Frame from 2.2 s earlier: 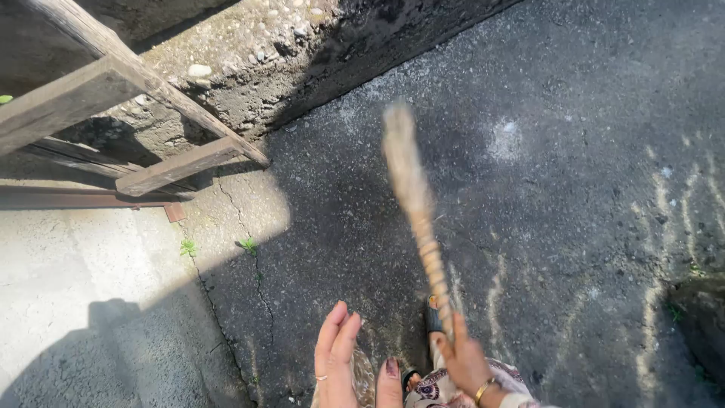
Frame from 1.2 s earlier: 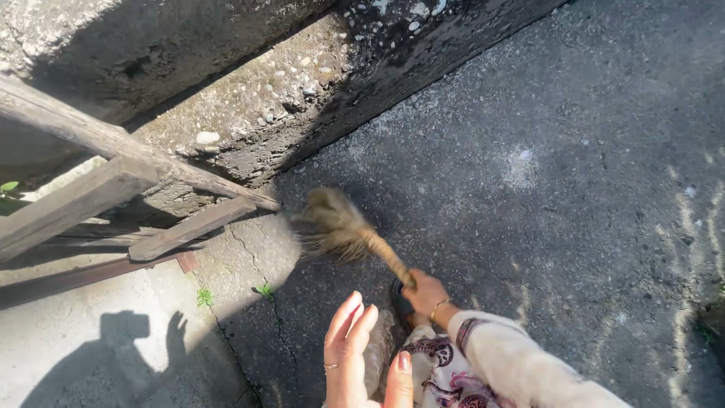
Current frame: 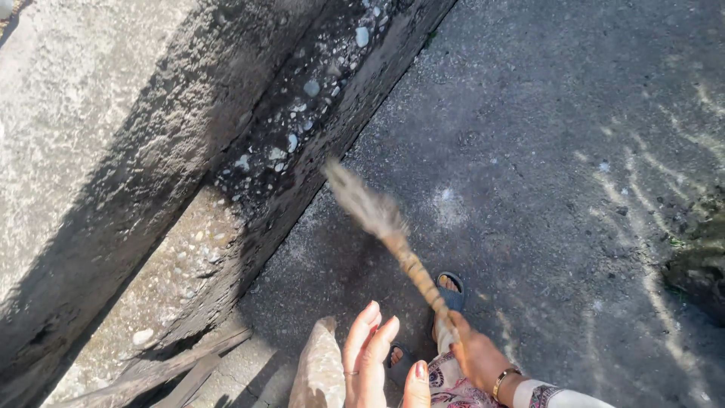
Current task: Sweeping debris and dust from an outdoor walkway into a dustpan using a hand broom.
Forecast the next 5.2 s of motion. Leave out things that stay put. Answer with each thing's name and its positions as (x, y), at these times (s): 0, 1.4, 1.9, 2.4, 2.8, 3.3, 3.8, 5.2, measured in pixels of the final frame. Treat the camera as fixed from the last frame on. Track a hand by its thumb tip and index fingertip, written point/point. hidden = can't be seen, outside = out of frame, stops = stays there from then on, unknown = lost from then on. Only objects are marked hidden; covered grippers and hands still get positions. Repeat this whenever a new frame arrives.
straw hand broom: (394, 243) (473, 192) (563, 174) (516, 192) (592, 282) (656, 152) (669, 127) (619, 19)
left hand: (418, 360)/(389, 324) (459, 209)/(453, 162) (476, 184)/(482, 138) (504, 172)/(509, 137) (546, 182)/(555, 142) (653, 195)/(656, 157) outside (649, 68)/(640, 29)
right hand: (456, 340)/(460, 301) (512, 303)/(518, 273) (525, 289)/(550, 275) (472, 230)/(468, 237) (506, 311)/(511, 323) (602, 240)/(603, 239) (629, 196)/(627, 202) (594, 98)/(611, 86)

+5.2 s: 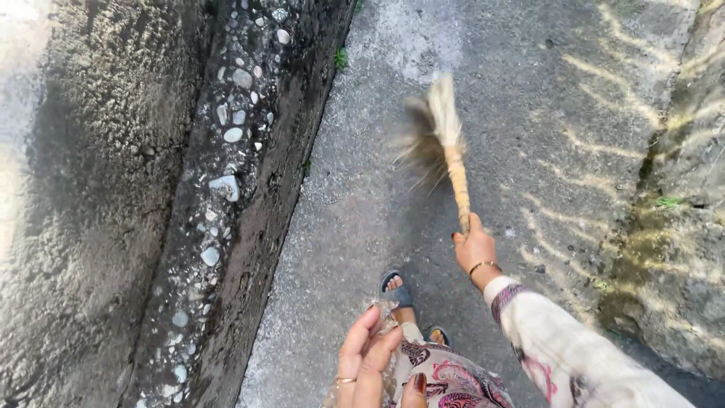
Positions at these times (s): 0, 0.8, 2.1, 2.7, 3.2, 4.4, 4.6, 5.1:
straw hand broom: (452, 153) (415, 103) (460, 10) (473, 49) (494, 184) outside (583, 96) outside
left hand: (415, 372)/(395, 334) (364, 281)/(348, 244) (425, 102)/(406, 75) (429, 12)/outside outside outside outside outside
right hand: (455, 233)/(468, 214) (420, 209)/(433, 186) (476, 87)/(484, 74) (516, 96)/(519, 93) (447, 207)/(450, 218) (490, 78)/(492, 90) (497, 147)/(498, 163) (535, 51)/(533, 66)

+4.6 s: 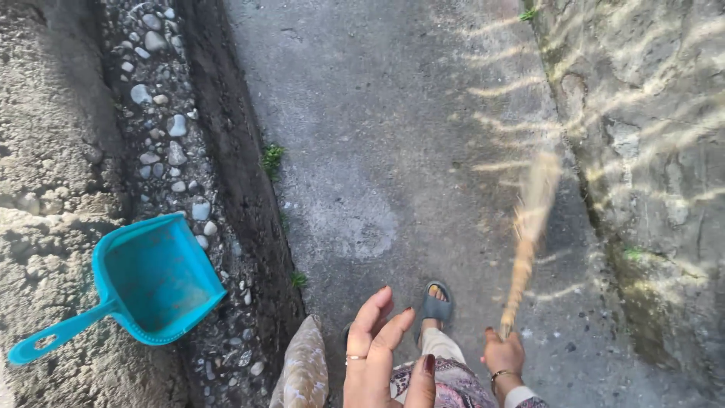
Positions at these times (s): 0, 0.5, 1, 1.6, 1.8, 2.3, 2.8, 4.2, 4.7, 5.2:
straw hand broom: (526, 244) (446, 167) (531, 221) (566, 164) (519, 184) (487, 108) (474, 127) (470, 135) (429, 228) (402, 101)
left hand: (423, 356)/(409, 317) (506, 321)/(488, 281) (530, 301)/(512, 261) (527, 275)/(509, 237) (515, 265)/(497, 225) (503, 217)/(488, 182) (558, 185)/(543, 152) (587, 134)/(557, 108) (565, 156)/(536, 130) (529, 200)/(494, 183)
right hand: (488, 327)/(497, 338) (471, 251)/(476, 259) (508, 267)/(513, 278) (537, 244)/(542, 248) (500, 237)/(505, 246) (506, 215)/(516, 205) (499, 194)/(501, 193) (476, 188)/(478, 197) (527, 261)/(508, 245) (474, 161)/(467, 139)

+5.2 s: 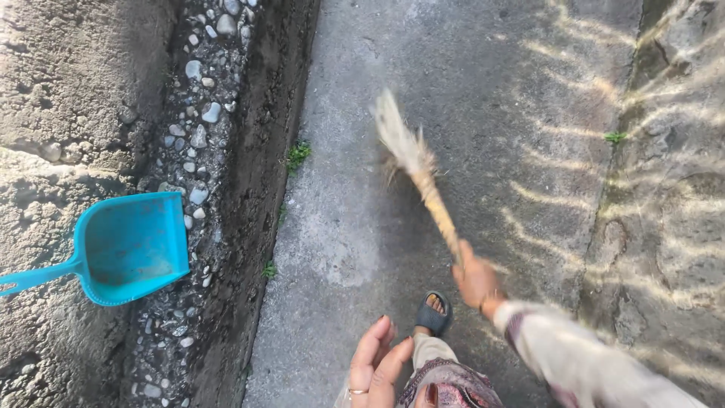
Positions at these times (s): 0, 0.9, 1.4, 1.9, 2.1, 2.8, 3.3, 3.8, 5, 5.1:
straw hand broom: (421, 177) (327, 255) (338, 162) (341, 186) (353, 108) (352, 41) (409, 100) (421, 167) (508, 58) (547, 120)
left hand: (429, 380)/(410, 345) (338, 366)/(320, 334) (307, 354)/(289, 325) (293, 292)/(272, 267) (294, 267)/(276, 241) (335, 194)/(316, 171) (339, 165)/(320, 140) (360, 152)/(341, 119) (369, 90)/(374, 58) (378, 82)/(380, 48)
right hand: (455, 268)/(461, 243) (392, 327)/(395, 299) (358, 226)/(368, 208) (391, 224)/(394, 206) (380, 175)/(386, 156) (375, 118)/(382, 97) (454, 138)/(455, 125) (491, 199)/(488, 181) (461, 152)/(481, 151) (474, 189)/(484, 196)

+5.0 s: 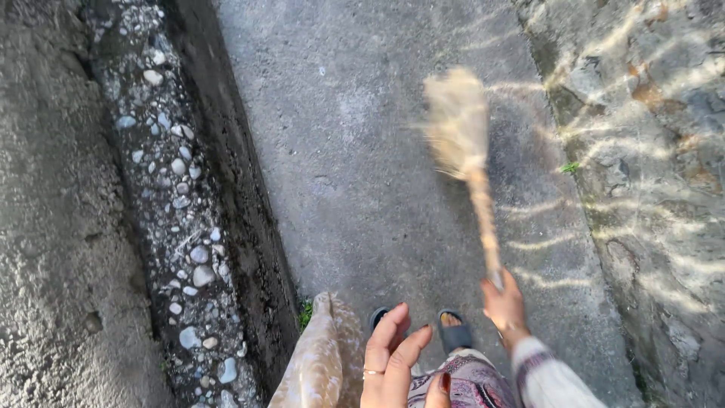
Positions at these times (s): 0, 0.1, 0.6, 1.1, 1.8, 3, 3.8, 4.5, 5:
straw hand broom: (476, 177) (536, 213) (454, 152) (515, 110) (444, 172) (370, 185) (338, 227) (333, 191) (302, 60)
left hand: (440, 374)/(426, 335) (446, 364)/(429, 328) (489, 295)/(470, 264) (519, 231)/(492, 207) (504, 229)/(479, 208) (456, 199)/(420, 181) (366, 198)/(334, 180) (299, 176)/(273, 156) (241, 65)/(188, 35)
right hand: (484, 281)/(497, 267) (509, 304)/(519, 302) (485, 220)/(488, 209) (518, 164)/(519, 166) (440, 202)/(446, 206) (465, 214)/(455, 194) (415, 227)/(404, 214) (414, 198)/(403, 182) (371, 121)/(366, 97)

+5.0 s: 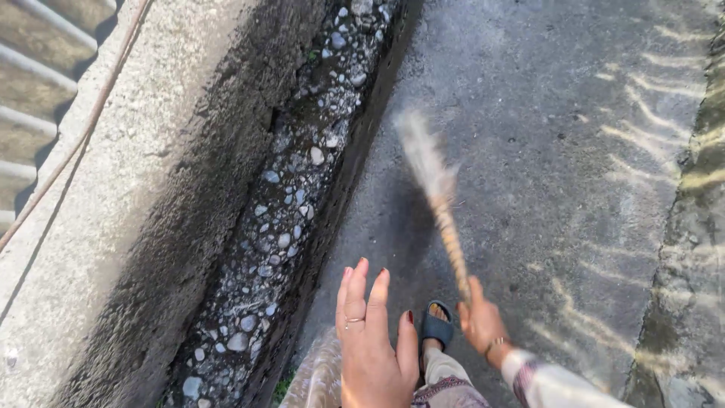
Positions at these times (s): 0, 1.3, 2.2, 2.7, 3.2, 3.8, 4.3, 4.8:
straw hand broom: (439, 204) (510, 166) (489, 202) (478, 220) (564, 283) (573, 148) (570, 176) (661, 232)
left hand: (405, 317)/(382, 274) (485, 263)/(449, 213) (473, 171)/(475, 103) (458, 177)/(462, 117) (505, 163)/(509, 111) (556, 183)/(560, 129) (615, 177)/(621, 124) (641, 156)/(647, 109)
right hand: (461, 303)/(472, 277) (524, 249)/(530, 232) unknown

